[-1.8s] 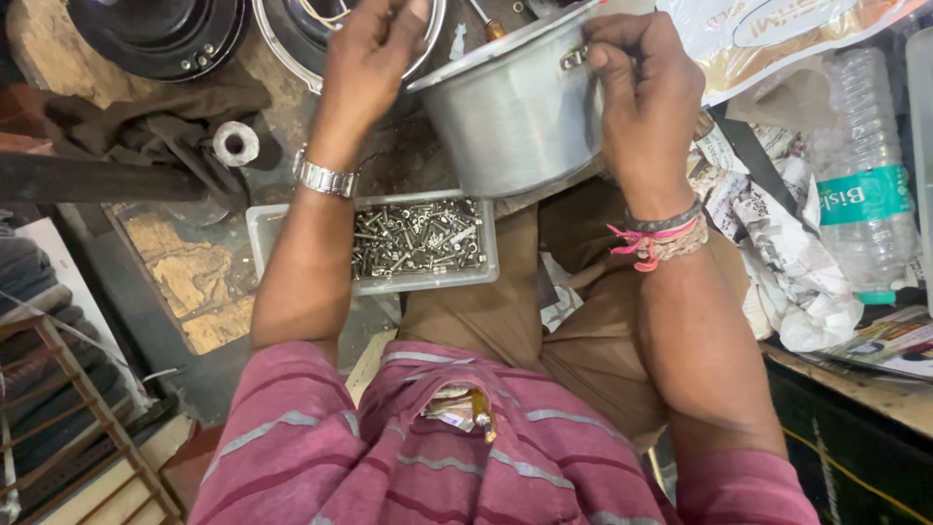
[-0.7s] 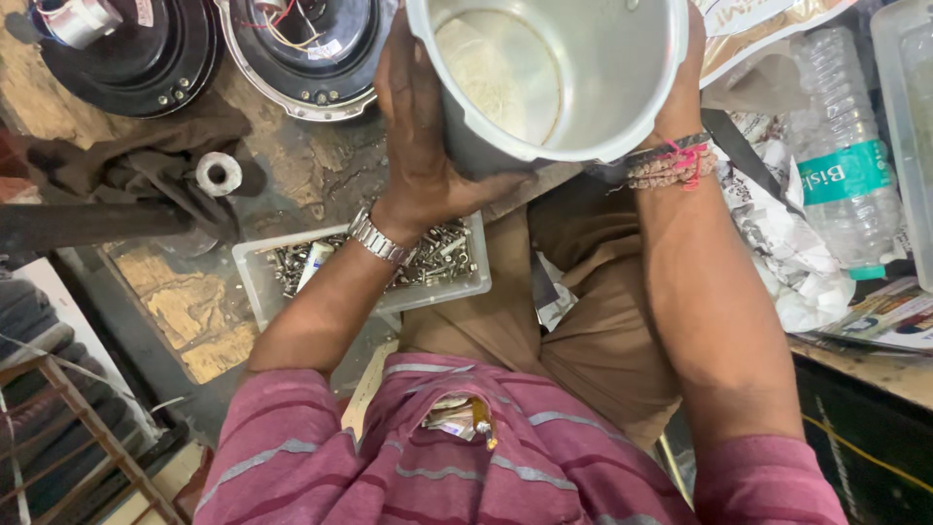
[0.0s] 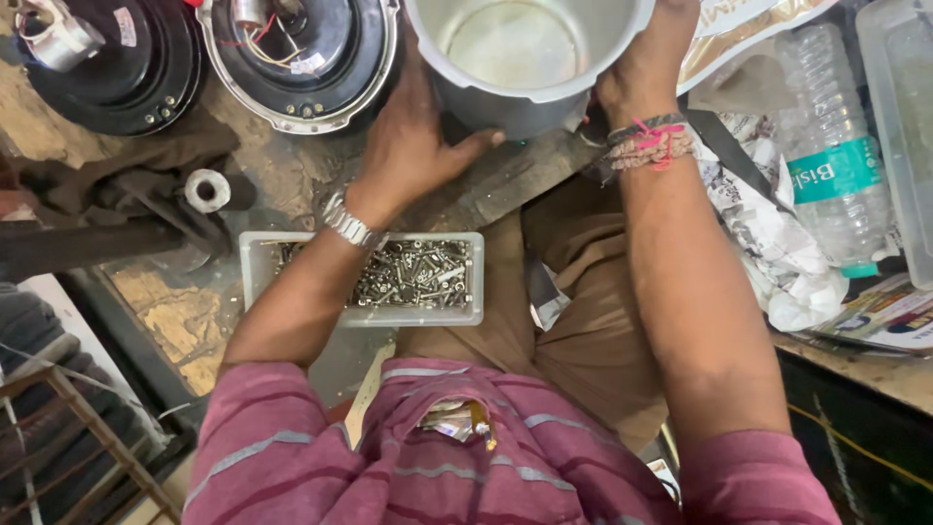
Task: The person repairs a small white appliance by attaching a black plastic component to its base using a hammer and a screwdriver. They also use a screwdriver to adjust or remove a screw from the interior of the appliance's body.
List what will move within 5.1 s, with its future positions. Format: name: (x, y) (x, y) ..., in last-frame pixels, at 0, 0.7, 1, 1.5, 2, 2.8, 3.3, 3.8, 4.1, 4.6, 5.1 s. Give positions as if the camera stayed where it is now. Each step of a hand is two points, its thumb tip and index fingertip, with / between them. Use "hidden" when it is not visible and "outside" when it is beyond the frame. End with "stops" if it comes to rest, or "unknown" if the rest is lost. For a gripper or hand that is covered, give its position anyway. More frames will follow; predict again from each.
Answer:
aluminium pressure cooker pot: (522, 51) (451, 82) (423, 121) (423, 102) (429, 112) (432, 114) (409, 89) (380, 58) (428, 110) (456, 115) (444, 126)
clear plastic tray of screws: (367, 279) (329, 262) (296, 269) stops
small translucent plastic bag: hidden (530, 133) (530, 133) (530, 133) (525, 112) (516, 75) (374, 261) (345, 289) stops
left hand: (498, 143)/(407, 15) (335, 221)/(362, 208) (393, 206)/(371, 174) (443, 115)/(433, 97) (392, 127)/(398, 104) (381, 117)/(384, 99) unknown
right hand: outside (559, 33)/(558, 36) (517, 77)/(519, 86) (515, 77)/(507, 60) (467, 171)/(468, 62) (533, 71)/(523, 63) (418, 227)/(391, 229) (468, 145)/(463, 125) (500, 68)/(511, 58) (471, 173)/(490, 43) (445, 169)/(472, 40)

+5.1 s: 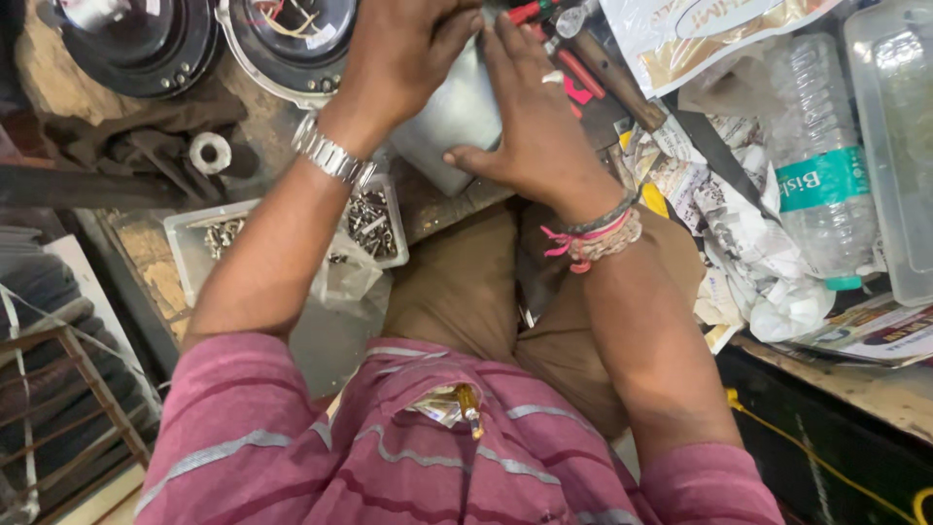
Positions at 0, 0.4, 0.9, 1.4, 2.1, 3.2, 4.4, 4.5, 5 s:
aluminium pressure cooker pot: (455, 114) (451, 109) (453, 114) (453, 113) (448, 112) (472, 111) stops
small metal screw: hidden hidden hidden (453, 49) (459, 44) (477, 45) hidden hidden (477, 41)
right hand: (453, 158)/(488, 27) (457, 183)/(471, 54) (476, 183)/(473, 63) (478, 183)/(473, 55) (489, 108)/(497, 42) (482, 49)/(484, 16) (484, 45)/(491, 15) (485, 37)/(492, 17) (484, 30)/(490, 16)

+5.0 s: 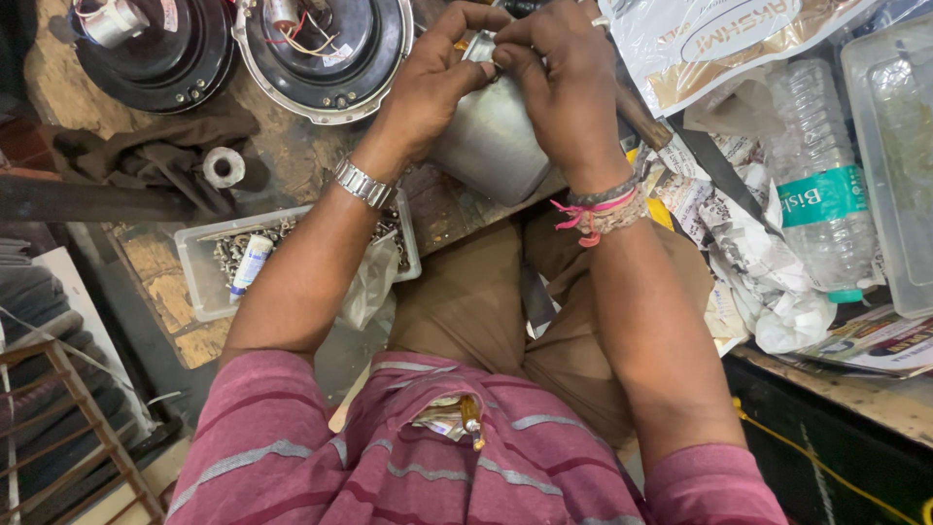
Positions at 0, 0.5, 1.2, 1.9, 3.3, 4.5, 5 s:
aluminium pressure cooker pot: (488, 128) (487, 127) (496, 133) (488, 142) (484, 150) (453, 126) (453, 126)
small metal screw: (496, 60) (519, 51) (550, 38) (543, 53) (534, 72) (462, 126) (469, 134)
left hand: (489, 72)/(505, 22) (488, 70)/(506, 24) (516, 75)/(513, 19) (530, 61)/(533, 43) (535, 82)/(535, 56) unknown
right hand: (502, 50)/(509, 37) (502, 53)/(511, 40) (567, 40)/(565, 23) (551, 61)/(557, 32) (553, 72)/(569, 36) (462, 144)/(472, 126) (464, 160)/(477, 144)

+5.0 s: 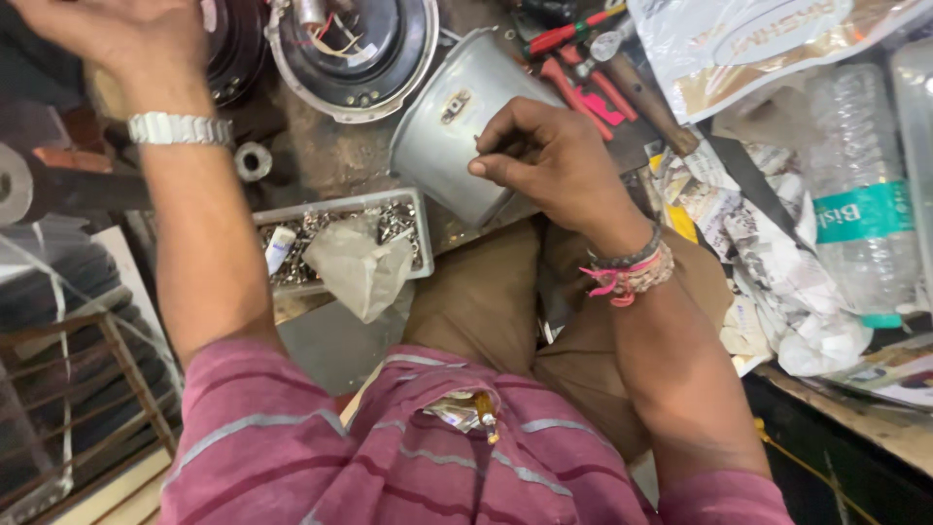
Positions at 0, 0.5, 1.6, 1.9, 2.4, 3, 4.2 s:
aluminium pressure cooker pot: (464, 131) (464, 131) (464, 131) (464, 131) (464, 131) (464, 131) (508, 145)
black plastic cooker handle: hidden hidden (426, 18) (545, 21) (594, 10) (614, 6) (599, 5)
small metal screw: (480, 141) (547, 93) (559, 63) (587, 43) hidden hidden hidden
right hand: (474, 168)/(487, 152) (537, 107)/(557, 92) (563, 72)/(576, 41) (593, 51)/(609, 23) (566, 80)/(572, 54) (642, 24)/outside (586, 62)/(590, 27)

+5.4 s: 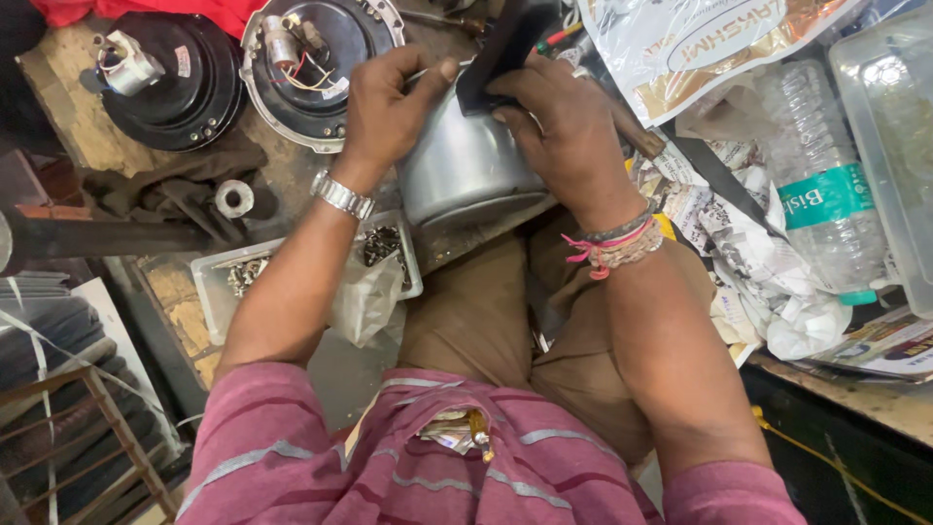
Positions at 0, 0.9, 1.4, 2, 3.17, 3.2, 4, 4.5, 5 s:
aluminium pressure cooker pot: (469, 157) (465, 166) (495, 155) (509, 156) (501, 147) (502, 148) (499, 151) (503, 146) (484, 158)
black plastic cooker handle: (506, 51) (487, 68) (475, 77) (489, 78) (476, 81) (476, 81) (450, 101) (490, 95) (501, 106)
white and gold Lakshmi plastic packet: (707, 44) (707, 44) (664, 61) (643, 65) (686, 40) (684, 43) (710, 22) stops
large black-handled screwdriver: (464, 25) (464, 25) (464, 25) (464, 25) (464, 25) (464, 25) (464, 25) (503, 6) outside
left hand: (453, 66)/(430, 84) (483, 130)/(463, 85) (478, 130)/(454, 94) (487, 127)/(462, 88) (481, 129)/(457, 91) (480, 130)/(456, 92) (463, 143)/(426, 119) (483, 135)/(468, 91) (485, 143)/(479, 97)
right hand: (500, 118)/(497, 89) (510, 120)/(491, 98) (685, 68)/(694, 52) (632, 89)/(643, 73) (770, 30)/(772, 34) (777, 27)/(778, 37) (537, 196)/(519, 136) (512, 43)/(521, 14) (554, 8)/outside

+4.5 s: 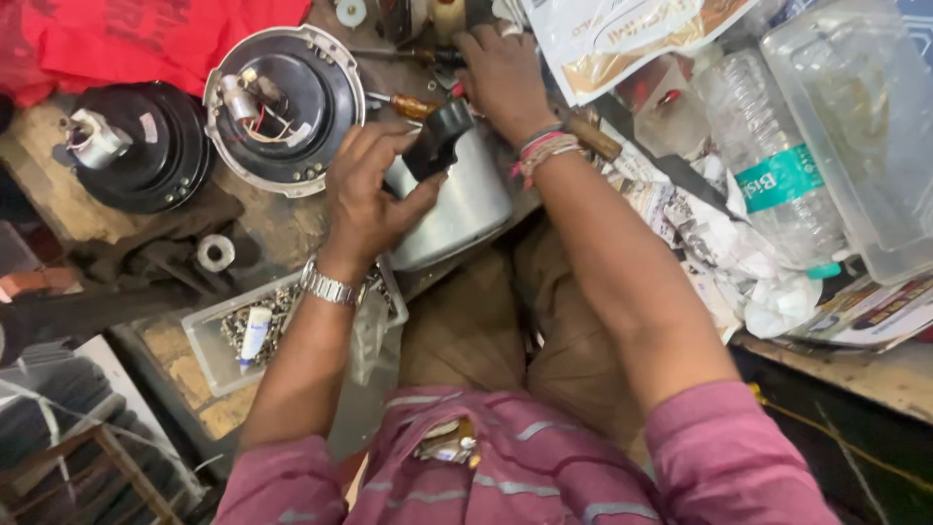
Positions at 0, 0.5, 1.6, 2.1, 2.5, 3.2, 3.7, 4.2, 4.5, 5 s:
aluminium pressure cooker pot: (452, 197) (443, 207) (423, 221) stops
black plastic cooker handle: (437, 139) (450, 148) (421, 156) (421, 151) stops
large black-handled screwdriver: (434, 55) (502, 38) (480, 217) (395, 207) (377, 223) (358, 231) (349, 234) (336, 242) (330, 240) (326, 244)
left hand: (437, 177)/(415, 139) (441, 183)/(427, 142) (423, 200)/(391, 167) (421, 200)/(390, 166) (422, 198)/(390, 163) stops
right hand: (461, 70)/(465, 42) (493, 37)/(510, 4) (510, 211)/(569, 147) (441, 203)/(451, 138) (422, 211)/(418, 161) (410, 224)/(376, 178) (398, 223)/(372, 172) (396, 225)/(344, 180) (352, 224)/(303, 179) (395, 223)/(343, 174)

